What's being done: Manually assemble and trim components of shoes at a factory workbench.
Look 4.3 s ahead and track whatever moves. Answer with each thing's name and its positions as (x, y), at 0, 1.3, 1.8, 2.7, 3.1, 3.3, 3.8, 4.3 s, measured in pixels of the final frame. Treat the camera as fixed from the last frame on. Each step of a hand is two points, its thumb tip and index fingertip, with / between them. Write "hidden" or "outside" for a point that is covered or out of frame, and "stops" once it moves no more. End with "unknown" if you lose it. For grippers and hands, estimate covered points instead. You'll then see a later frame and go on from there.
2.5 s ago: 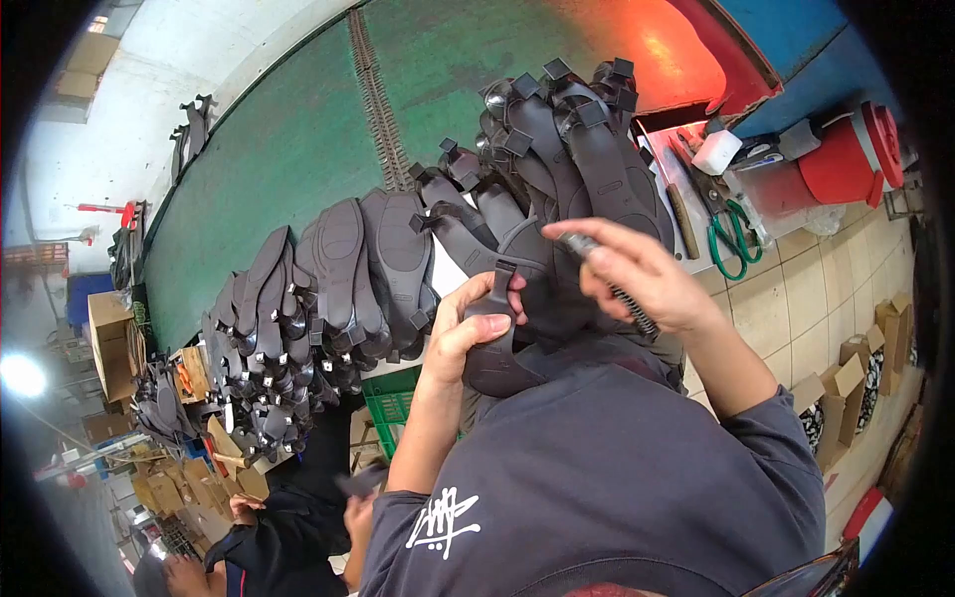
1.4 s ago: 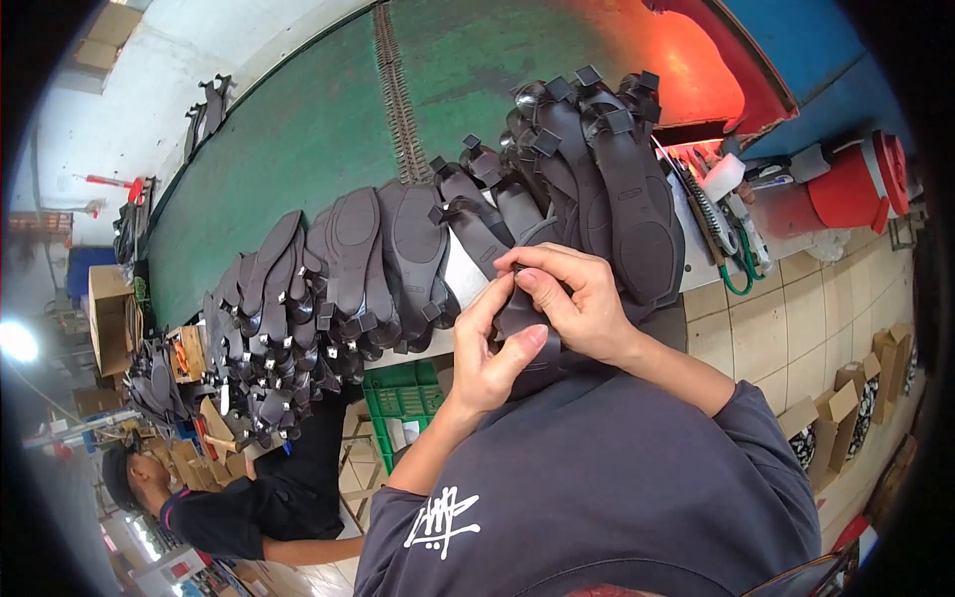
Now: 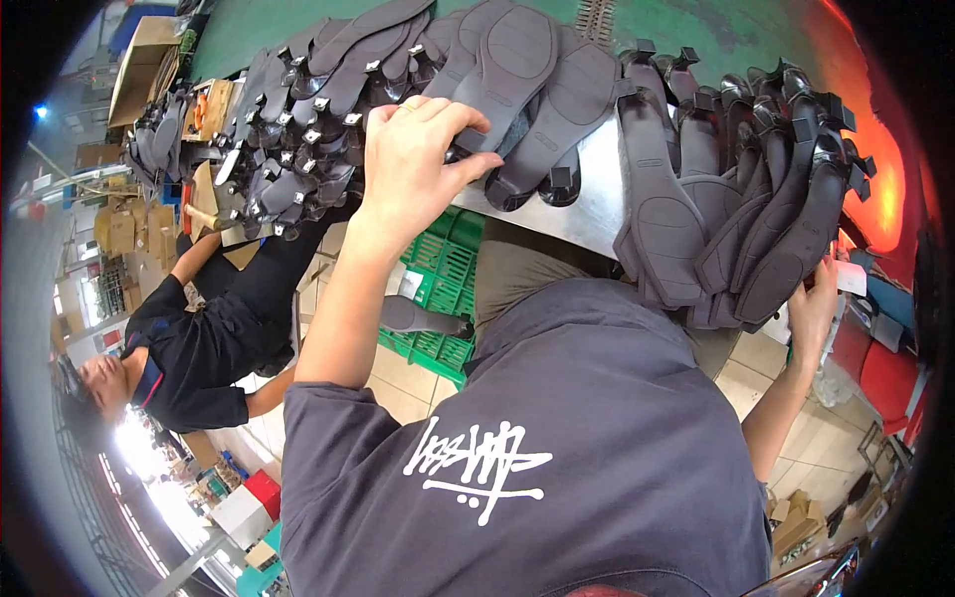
thin blade tool with wooden handle: (824, 295) (824, 295) (770, 286) (659, 272) (625, 281) (634, 273) (646, 266) (788, 324)
black heeled shoe sole: (504, 78) (543, 73) stops
black heeled shoe sole: (418, 316) (428, 311) (569, 251) (610, 278) (611, 292) (606, 290) (598, 280) (562, 171)
left hand: (481, 165)/(471, 133) (417, 276)/(415, 261) (572, 193)/(574, 143) (636, 302)/(638, 238) (632, 324)/(635, 272) (615, 335)/(621, 287) (616, 306)/(636, 264) (520, 95)/(505, 52)
right hand: (797, 263)/(805, 246) (814, 206)/(816, 203) (835, 188)/(830, 187) (673, 292)/(665, 231) (642, 294)/(635, 227) (651, 285)/(635, 229) (664, 278)/(641, 226) (839, 276)/(810, 221)

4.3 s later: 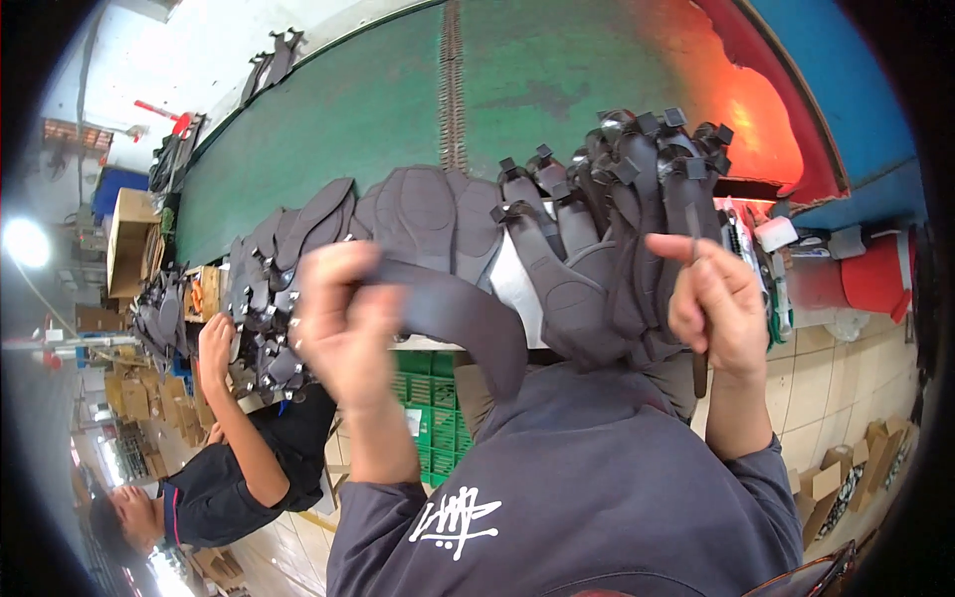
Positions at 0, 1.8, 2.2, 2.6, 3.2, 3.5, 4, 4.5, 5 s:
thin blade tool with wooden handle: (698, 321) (590, 260) (593, 268) (596, 268) (574, 261) (600, 260) (649, 259) (670, 262) (687, 265)
black heeled shoe sole: (448, 310) (357, 241) (357, 241) (357, 241) (357, 241) (357, 241) hidden hidden hidden
black heeled shoe sole: (555, 284) (542, 339) (551, 340) (554, 343) (555, 347) (558, 349) (451, 287) (362, 236) (362, 236)
left hand: (392, 281)/(373, 258) (541, 316)/(545, 235) (557, 322)/(554, 272) (568, 331)/(563, 265) (572, 335)/(568, 277) (564, 330)/(573, 264) (240, 249)/(237, 231) (336, 286)/(309, 272) (521, 198)/(491, 151)
right hand: (700, 260)/(655, 236) (597, 271)/(571, 227) (600, 280)/(567, 233) (606, 284)/(572, 242) (607, 283)/(576, 245) (625, 290)/(587, 247) (663, 295)/(651, 254) (720, 270)/(706, 226) (687, 280)/(667, 235)

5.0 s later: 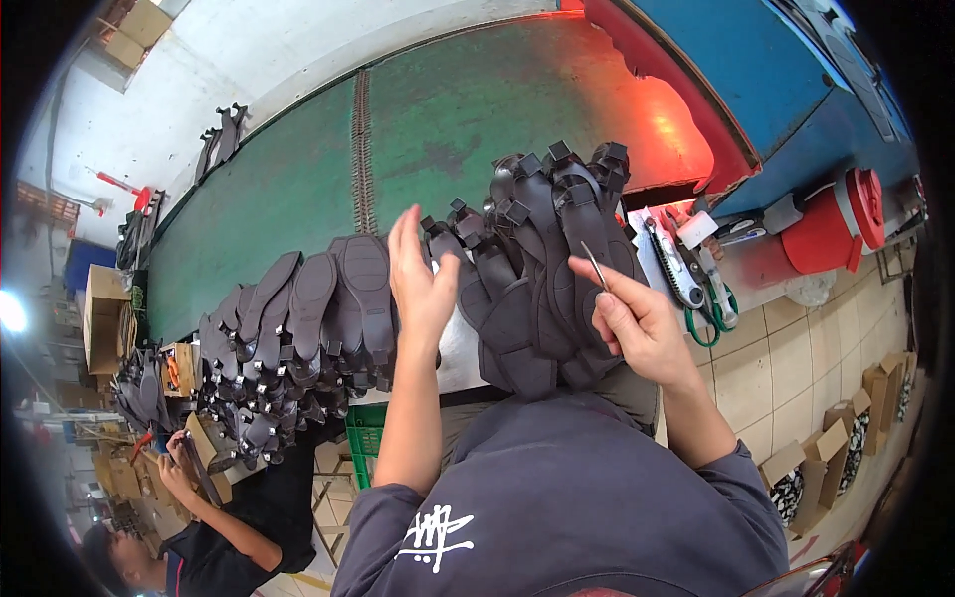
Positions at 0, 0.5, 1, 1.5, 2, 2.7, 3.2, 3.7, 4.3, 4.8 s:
thin blade tool with wooden handle: (604, 284) (529, 289) (523, 292) (526, 305) (508, 287) (505, 336) (507, 332) (507, 333) (507, 338) (567, 369)
black heeled shoe sole: (470, 287) (474, 287) (403, 385) (467, 409) (445, 313) (471, 368) (475, 367) (476, 367) (472, 370) (448, 375)
left hand: (448, 250)/(417, 211) (436, 225)/(423, 202) (372, 263)/(356, 235) (451, 332)/(484, 294) (472, 315)/(458, 257) (497, 371)/(487, 324) (504, 371)/(488, 324) (505, 373)/(486, 329) (497, 379)/(483, 333) (456, 377)/(471, 335)
right hand: (602, 298)/(577, 261) (534, 303)/(511, 307) (524, 309)/(504, 302) (533, 319)/(507, 291) (514, 298)/(487, 264) (519, 347)/(490, 303) (518, 344)/(491, 303) (516, 343)/(488, 305) (515, 345)/(486, 313) (507, 321)/(480, 292)

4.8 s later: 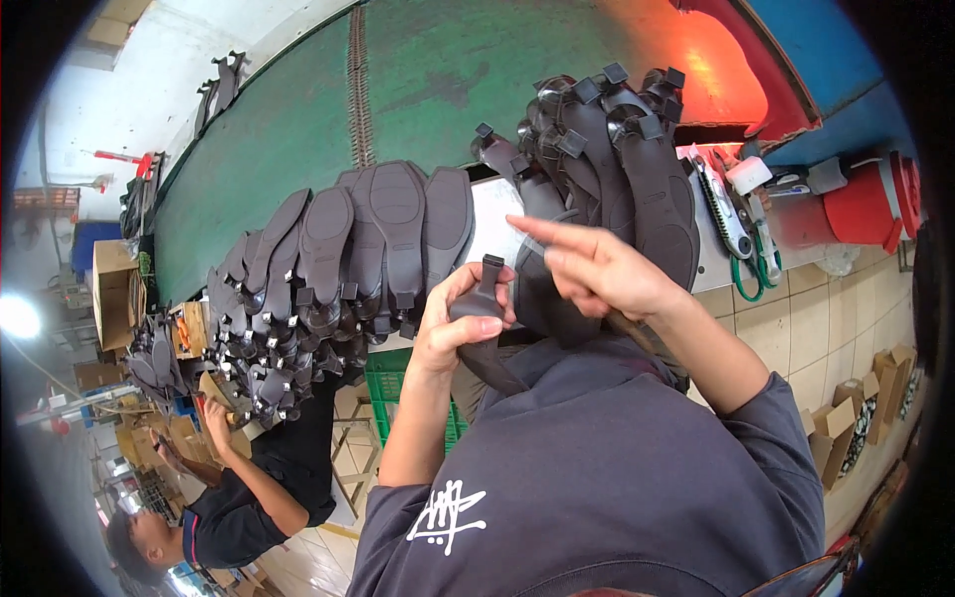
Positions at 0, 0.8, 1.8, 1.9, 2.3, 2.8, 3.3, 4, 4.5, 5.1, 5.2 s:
black heeled shoe sole: (480, 321) (467, 319) (493, 322) (492, 322) (502, 316) stops
left hand: (492, 324)/(506, 275) (483, 309)/(490, 260) (505, 311)/(514, 256) (506, 316)/(515, 257) (527, 312)/(495, 255) (523, 303)/(483, 253) (520, 309)/(477, 248) (519, 306)/(482, 252) (505, 305)/(483, 247) (494, 297)/(485, 244) (466, 297)/(481, 241)
right hand: (549, 259)/(516, 226) (698, 199)/(684, 185) (708, 216)/(702, 204) (659, 245)/(651, 218) (492, 270)/(462, 225) (486, 263)/(456, 240) (485, 267)/(455, 242) (493, 267)/(461, 242) (491, 258)/(458, 234) stops

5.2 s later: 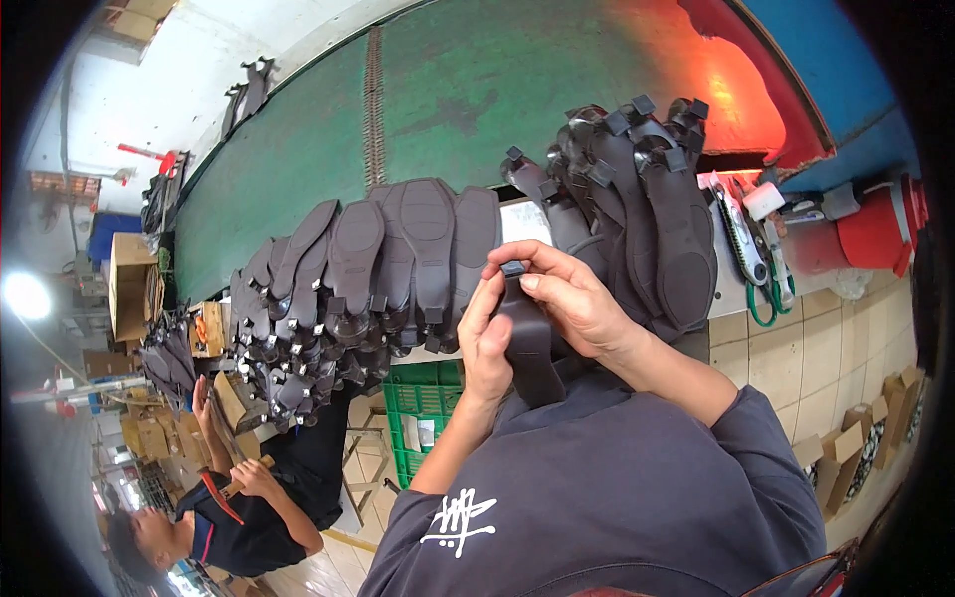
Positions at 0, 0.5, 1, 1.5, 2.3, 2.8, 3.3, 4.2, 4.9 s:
black heeled shoe sole: (528, 334) (484, 352) (316, 278) stops
black heeled shoe sole: (679, 236) (679, 236) (697, 243) (713, 250) (667, 259) (504, 261) (509, 292) (536, 296) (536, 290)
left hand: (495, 319)/(509, 265) (436, 303)/(430, 271) (316, 333)/(292, 327) (352, 281)/(322, 260) (638, 281)/(594, 156) (521, 282)/(499, 221) (556, 307)/(516, 268) (571, 303)/(523, 257) (565, 297)/(530, 260)
right hand: (526, 281)/(494, 259) (534, 284)/(504, 212) (690, 195)/(703, 168) (645, 220)/(691, 173) (632, 247)/(633, 193) (637, 233)/(614, 199) (553, 262)/(531, 228) (524, 265)/(503, 243) (527, 253)/(502, 238)

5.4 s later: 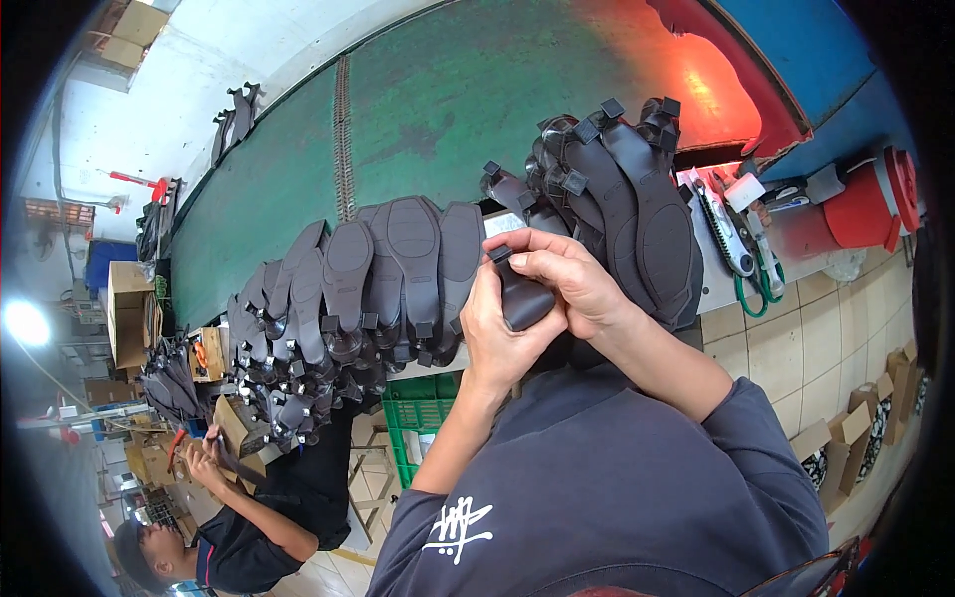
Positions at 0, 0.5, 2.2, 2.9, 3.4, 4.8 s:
black heeled shoe sole: (522, 297) (523, 292) (303, 306) hidden hidden hidden
black heeled shoe sole: (654, 206) (654, 206) (644, 189) (585, 201) (512, 289) (584, 288)
left hand: (560, 300)/(512, 264) (562, 292)/(513, 257) (306, 354)/(298, 362) (433, 324)/(349, 249) (494, 257)/(484, 206) (641, 331)/(615, 248)
right hand: (514, 262)/(488, 248) (506, 260)/(488, 245) (646, 180)/(662, 135) (613, 248)/(652, 149) (529, 329)/(532, 275) (634, 277)/(612, 244)

